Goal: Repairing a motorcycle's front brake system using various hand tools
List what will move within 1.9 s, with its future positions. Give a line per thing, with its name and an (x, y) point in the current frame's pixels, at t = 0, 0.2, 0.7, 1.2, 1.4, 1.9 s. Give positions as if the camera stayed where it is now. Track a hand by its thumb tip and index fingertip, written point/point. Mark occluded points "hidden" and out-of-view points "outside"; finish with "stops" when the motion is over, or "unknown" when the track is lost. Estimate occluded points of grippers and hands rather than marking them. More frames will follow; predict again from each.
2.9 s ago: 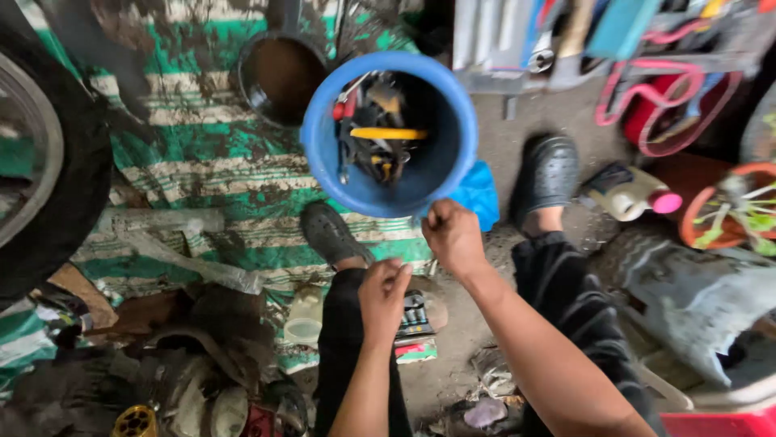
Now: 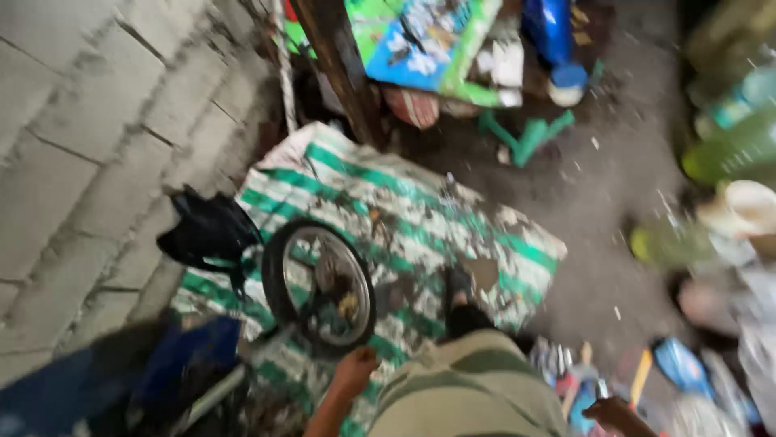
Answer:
left hand: (378, 360)/(376, 356) (357, 329)/(357, 326) (354, 256)/(350, 264) (373, 142)/(369, 147) (388, 120)/(384, 130) (540, 22)/(541, 37)
right hand: (571, 417)/(579, 427) (551, 277)/(554, 277) (560, 143)/(551, 146) outside outside outside

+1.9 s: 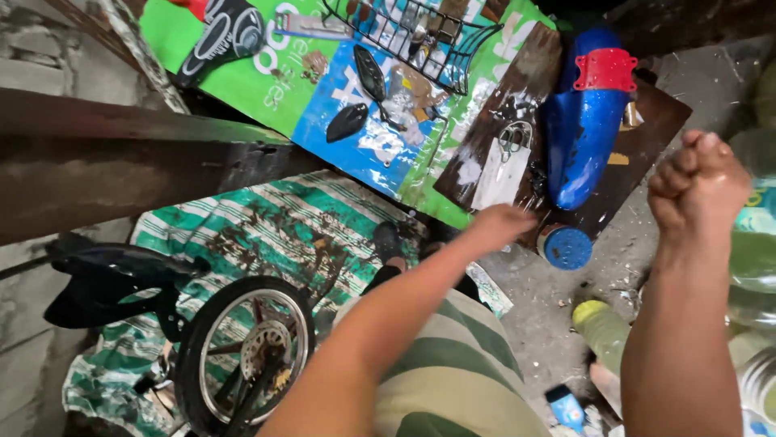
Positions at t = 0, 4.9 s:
left hand: (537, 219)/(534, 226) (669, 175)/(643, 161)
right hand: (701, 131)/(688, 137) (659, 141)/(662, 174)

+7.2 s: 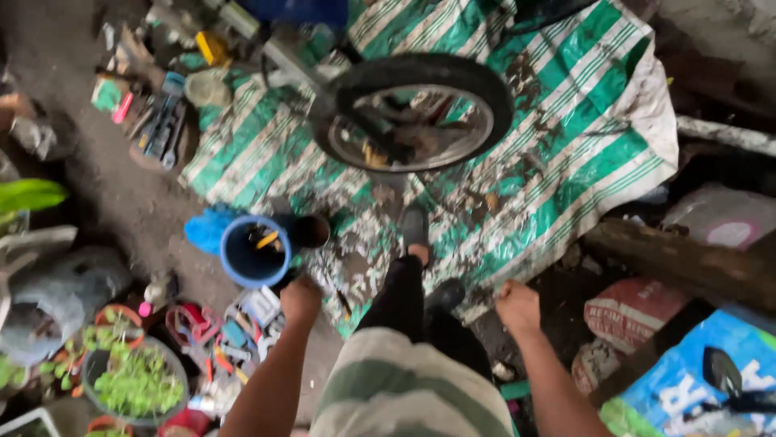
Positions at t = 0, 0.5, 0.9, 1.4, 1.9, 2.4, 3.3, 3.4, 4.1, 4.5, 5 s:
left hand: (311, 287)/(312, 290) (392, 228)/(388, 214) (394, 264)/(384, 264) (427, 256)/(422, 254) (448, 242)/(442, 232) (372, 206)/(371, 208) (368, 183)/(367, 180) (374, 182)/(373, 178) (377, 168)/(380, 165) (376, 163)/(375, 164) (368, 157)/(370, 159)
right hand: (501, 297)/(504, 298) (465, 262)/(472, 239) (476, 252)/(477, 242) (482, 241)/(483, 244) (482, 264)/(474, 239) (438, 258)/(440, 250) (410, 237)/(414, 229) (406, 235)/(412, 229) (411, 246)/(414, 239) stops

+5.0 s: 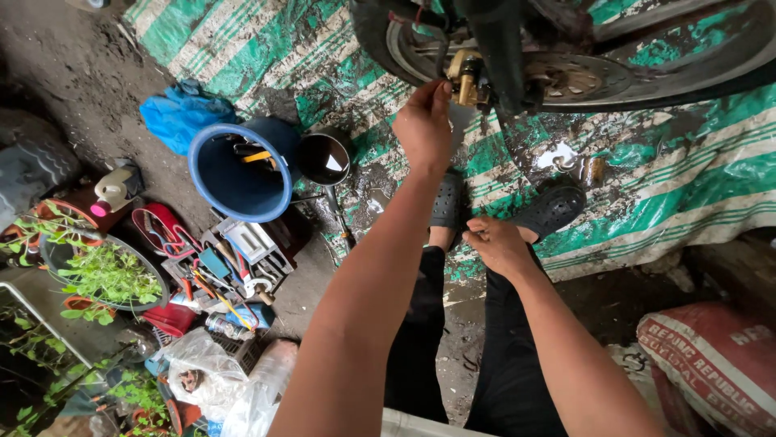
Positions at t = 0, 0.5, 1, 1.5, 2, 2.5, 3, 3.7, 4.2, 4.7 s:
left hand: (444, 85)/(444, 84) (441, 93)/(443, 84) (436, 85)/(444, 76) (366, 235)/(360, 220) (335, 409)/(333, 414) outside/(348, 430) outside outside/(257, 428) outside outside
right hand: (464, 233)/(467, 225) (469, 230)/(471, 223) (471, 217)/(470, 209) (527, 271)/(533, 264) (612, 392)/(606, 387) outside (540, 400)/(549, 393) outside/(360, 414) (393, 432)/(411, 405) (389, 418)/(401, 389)

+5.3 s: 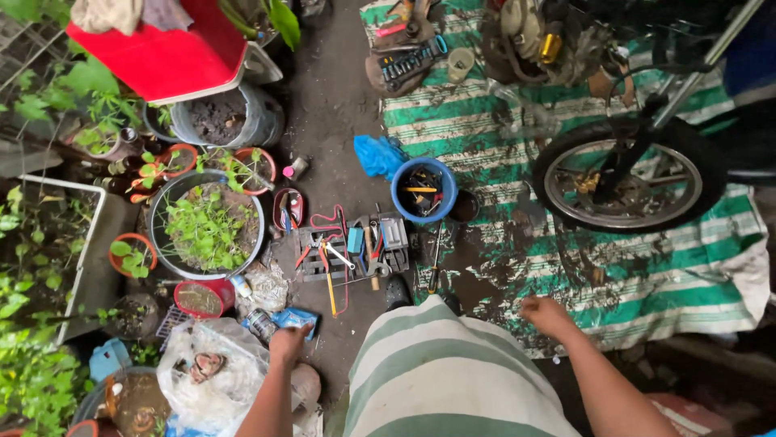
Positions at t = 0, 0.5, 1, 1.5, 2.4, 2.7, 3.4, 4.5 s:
black and blue socket set holder: (412, 61) (412, 61) (412, 61) (412, 61) (412, 61) (412, 61) (412, 61) (413, 81)
left hand: (315, 322)/(309, 333) (304, 319)/(304, 300) (326, 288)/(314, 292) (376, 268)/(368, 277) (399, 113)/(388, 118) (380, 30)/(374, 36) (402, 27)/(401, 33) (407, 55)/(405, 58)
right hand: (518, 311)/(520, 304) (532, 339)/(536, 335) (578, 321)/(579, 319) (616, 252)/(613, 250) (616, 190)/(618, 192) (566, 140)/(563, 149) (433, 72)/(433, 72) (428, 88)/(430, 97)

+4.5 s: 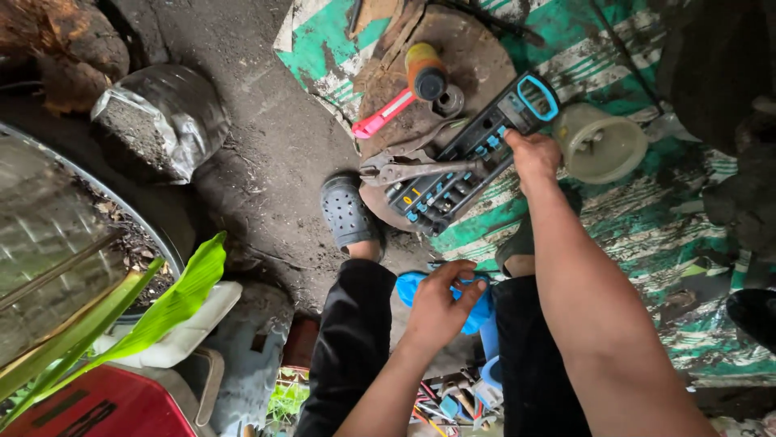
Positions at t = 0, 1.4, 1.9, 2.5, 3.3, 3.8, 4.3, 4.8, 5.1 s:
black and blue socket set holder: (475, 158) (443, 210) (423, 215) (437, 177) (414, 188) (414, 188) (414, 188) (414, 188) hidden
metal locking pliers: (412, 168) (395, 180) (358, 179) (342, 170) stops
small dark socket: hidden hidden (478, 295) (500, 342) outside (168, 221) outside outside outside
left hand: (483, 285)/(475, 269) (523, 196)/(478, 168) (408, 147)/(409, 165) (536, 134)/(489, 116) (80, 402)/(111, 378) (4, 285)/(42, 270) outside outside outside
right hand: (507, 133)/(514, 147) (467, 209)/(470, 218) (457, 288)/(471, 281) (484, 343)/(492, 335) outside (154, 286)/(168, 174) outside outside outside

